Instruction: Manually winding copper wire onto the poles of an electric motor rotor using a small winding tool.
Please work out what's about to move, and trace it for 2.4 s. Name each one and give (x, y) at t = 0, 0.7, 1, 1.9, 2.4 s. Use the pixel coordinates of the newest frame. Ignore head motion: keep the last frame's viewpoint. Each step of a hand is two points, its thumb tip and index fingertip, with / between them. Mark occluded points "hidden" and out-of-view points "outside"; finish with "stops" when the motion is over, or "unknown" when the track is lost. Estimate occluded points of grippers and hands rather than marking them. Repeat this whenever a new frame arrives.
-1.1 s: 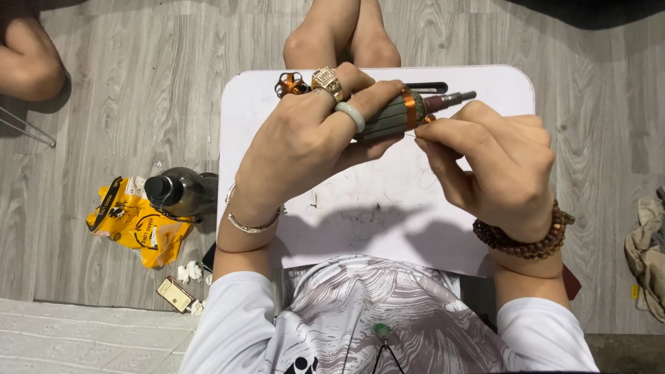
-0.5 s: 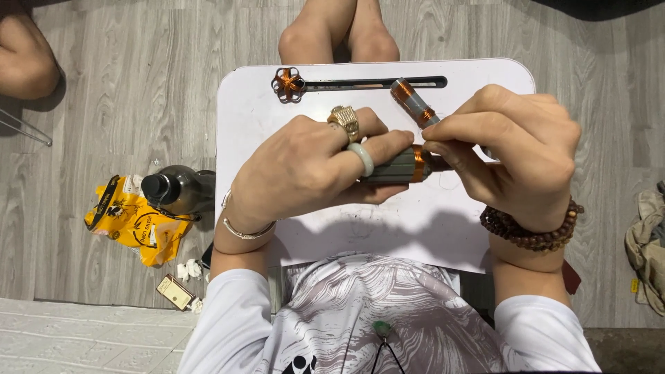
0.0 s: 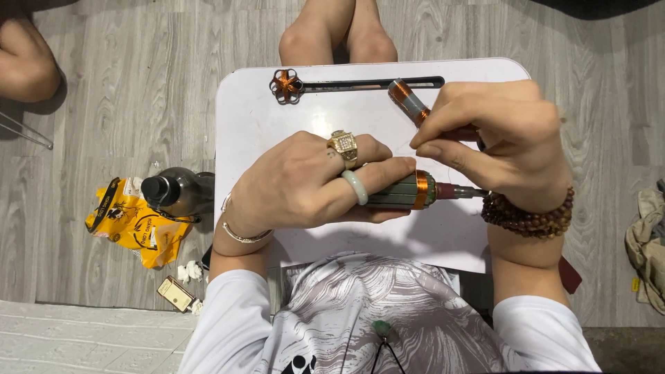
large gray-green motor rotor with copper windings: (403, 191) (368, 71) (378, 77) (402, 158) (409, 186)
thin copper wire: (415, 156) (391, 116) (399, 127) (420, 132) (423, 149)
left hand: (400, 203)/(412, 159) (377, 102)/(371, 33) (380, 104)/(379, 42) (397, 173)/(410, 126) (400, 187)/(414, 155)
right hand: (416, 154)/(423, 147) (395, 125)/(396, 126) (406, 133)/(407, 134) (419, 129)/(430, 127) (428, 146)/(433, 141)

